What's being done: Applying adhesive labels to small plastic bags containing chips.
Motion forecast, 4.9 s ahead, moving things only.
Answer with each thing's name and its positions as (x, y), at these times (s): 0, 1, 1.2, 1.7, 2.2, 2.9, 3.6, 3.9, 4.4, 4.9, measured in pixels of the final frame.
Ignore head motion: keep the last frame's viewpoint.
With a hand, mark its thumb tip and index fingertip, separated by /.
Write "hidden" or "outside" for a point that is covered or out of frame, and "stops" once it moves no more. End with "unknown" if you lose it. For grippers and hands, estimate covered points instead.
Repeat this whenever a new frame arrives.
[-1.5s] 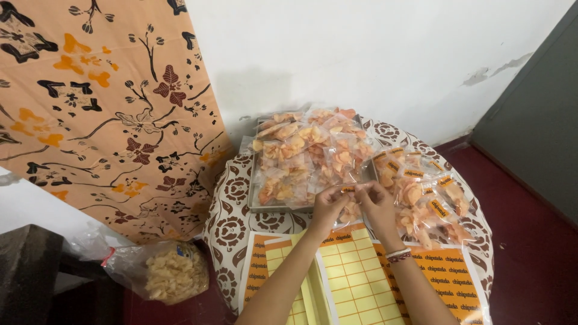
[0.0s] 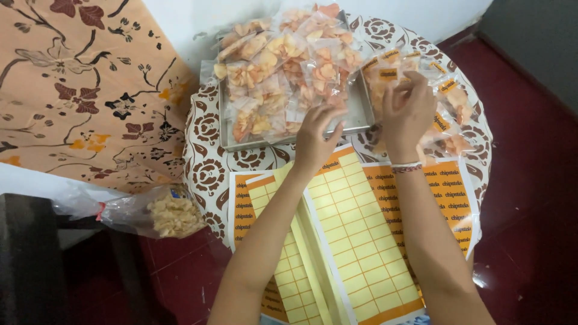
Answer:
small labeled chip bag: (403, 94) (383, 93) (375, 93) (371, 97) (379, 78) (390, 76) (428, 44) (390, 18) (378, 42) (371, 46)
left hand: (343, 121)/(348, 109) (350, 133)/(354, 132) (351, 133)/(354, 132) (348, 135)/(355, 133) (338, 135)/(345, 136) (329, 148)/(330, 146) (336, 145)/(322, 148) (337, 144)/(321, 147) (339, 145)/(321, 146) (332, 128)/(325, 126)
right hand: (390, 85)/(404, 76) (386, 86)/(383, 85) (371, 90)/(379, 85) (361, 102)/(369, 92) (378, 89)/(385, 83) (393, 82)/(405, 78) (404, 71)/(412, 68) (397, 22)/(394, 23) (386, 31)/(381, 35) unknown

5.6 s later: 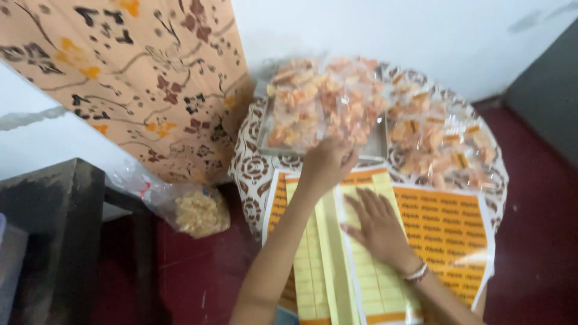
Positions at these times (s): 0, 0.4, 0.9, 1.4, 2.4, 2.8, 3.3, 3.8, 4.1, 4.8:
folded yellow label backing sheet: (359, 248) (358, 247) (358, 245) (348, 235) (354, 226) (353, 227) (354, 228) (351, 228) (350, 224) (347, 240)
orange chipstela label: (348, 180) (348, 180) (348, 180) (349, 158) (356, 154) (357, 156) (357, 156) (359, 158) (360, 158) (376, 148)
left hand: (357, 152)/(349, 154) (335, 189)/(327, 173) (342, 185)/(331, 166) (345, 158)/(337, 142) (345, 159)/(326, 126) (347, 162)/(336, 130) (347, 160)/(342, 132) (346, 160)/(344, 136) (338, 157)/(342, 138) (339, 186)/(346, 176)
right hand: (341, 230)/(345, 197) (341, 228)/(346, 196) (335, 228)/(341, 200) (344, 180)/(351, 162) (346, 163)/(350, 153) (348, 163)/(351, 157) (355, 161)/(352, 155) (353, 162)/(354, 156) (366, 160)/(363, 157) (388, 157)/(389, 153)

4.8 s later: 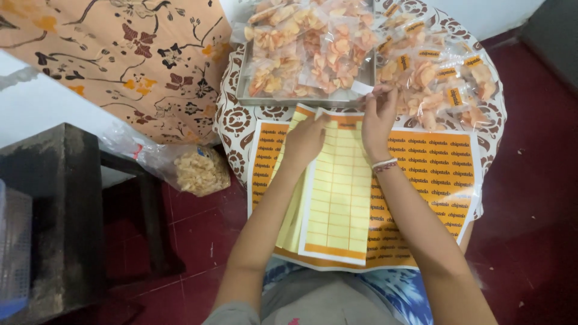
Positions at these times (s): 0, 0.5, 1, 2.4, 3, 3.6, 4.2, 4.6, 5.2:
folded yellow label backing sheet: (334, 188) (327, 188) (320, 169) (349, 190) stops
orange chipstela label: (362, 88) (355, 93) (396, 79) (358, 94) (360, 85) (360, 95) (363, 88) (359, 88) (355, 92)
left hand: (323, 132)/(330, 121) (318, 135)/(302, 115) (321, 135)/(308, 108) (340, 123)/(347, 121) (355, 89)/(362, 80) (347, 97)/(364, 88) (336, 94)/(354, 74) (326, 73)/(324, 62) (339, 44)/(332, 37)
right hand: (372, 96)/(372, 90) (365, 102)/(366, 93) (400, 94)/(406, 85) (367, 100)/(363, 88) (359, 95)/(364, 75) (359, 88)/(364, 66) (370, 84)/(380, 64) (367, 93)/(370, 71) (362, 94)/(363, 76)

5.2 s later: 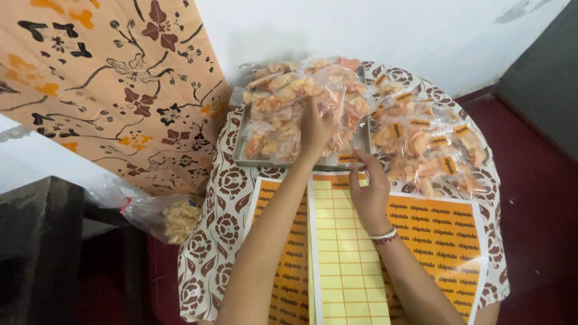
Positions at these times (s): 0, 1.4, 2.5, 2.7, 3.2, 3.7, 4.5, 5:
orange chipstela label: (348, 159) (362, 111) (369, 115) (368, 116) (368, 115) (364, 120) (366, 120) (369, 116)
small clear chip bag: (334, 104) (331, 121) (348, 134) (347, 138) (350, 129) (349, 130) (343, 138) (344, 144)
left hand: (331, 113)/(324, 107) (338, 127)/(333, 122) (341, 133)/(340, 126) (339, 130)/(340, 121) (339, 133)/(339, 123) (336, 129)/(338, 123) (340, 131)/(330, 116) (332, 127)/(333, 127)
right hand: (355, 165)/(355, 149) (348, 126)/(355, 111) (362, 124)/(365, 121) (359, 125)/(364, 118) (361, 127)/(361, 122) (361, 126)/(360, 120) (352, 126)/(355, 126) (366, 123)/(378, 109)

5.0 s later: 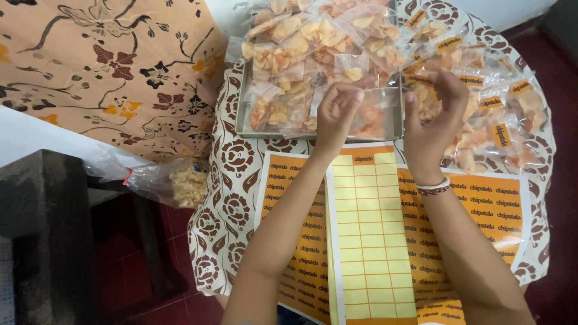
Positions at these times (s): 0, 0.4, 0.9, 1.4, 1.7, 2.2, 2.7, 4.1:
orange chipstela label: (419, 79) (386, 99) (382, 100) (383, 102) (378, 103) (380, 103) (381, 102) (359, 109)
small clear chip bag: (374, 111) (372, 113) (375, 115) (375, 116) (373, 117) (373, 116) (377, 116) (363, 117)
left hand: (363, 93)/(363, 92) (361, 90)/(369, 86) (363, 95)/(369, 92) (366, 90)/(377, 87) (364, 88)/(375, 86) (370, 92)/(377, 82) (372, 100)/(376, 78) (358, 86)/(365, 101)
right hand: (413, 88)/(436, 70) (396, 98)/(419, 83) (387, 100)/(418, 79) (383, 104)/(415, 82) (379, 106)/(411, 82) (379, 105)/(408, 83) (380, 103)/(409, 81) (371, 116)/(378, 107)

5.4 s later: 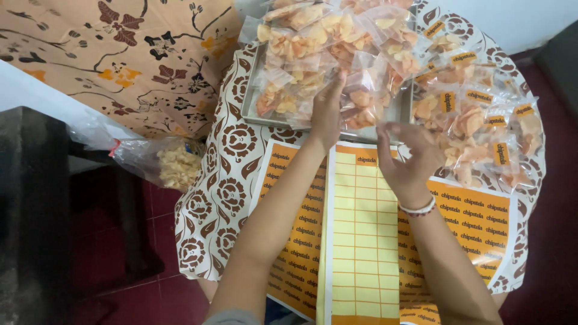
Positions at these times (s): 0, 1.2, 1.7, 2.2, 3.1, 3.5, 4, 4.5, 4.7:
small clear chip bag: (364, 94) (375, 115) stops
left hand: (345, 71)/(355, 74) (363, 86)/(370, 91) (370, 85)/(375, 89) (372, 87)/(378, 89) (363, 88)/(372, 91) (369, 88)/(377, 90) stops
right hand: (381, 128)/(386, 127) (394, 110)/(423, 81) (392, 112)/(417, 85) (390, 114)/(411, 86) (398, 114)/(420, 91) (395, 113)/(416, 89) (395, 112)/(415, 88) stops

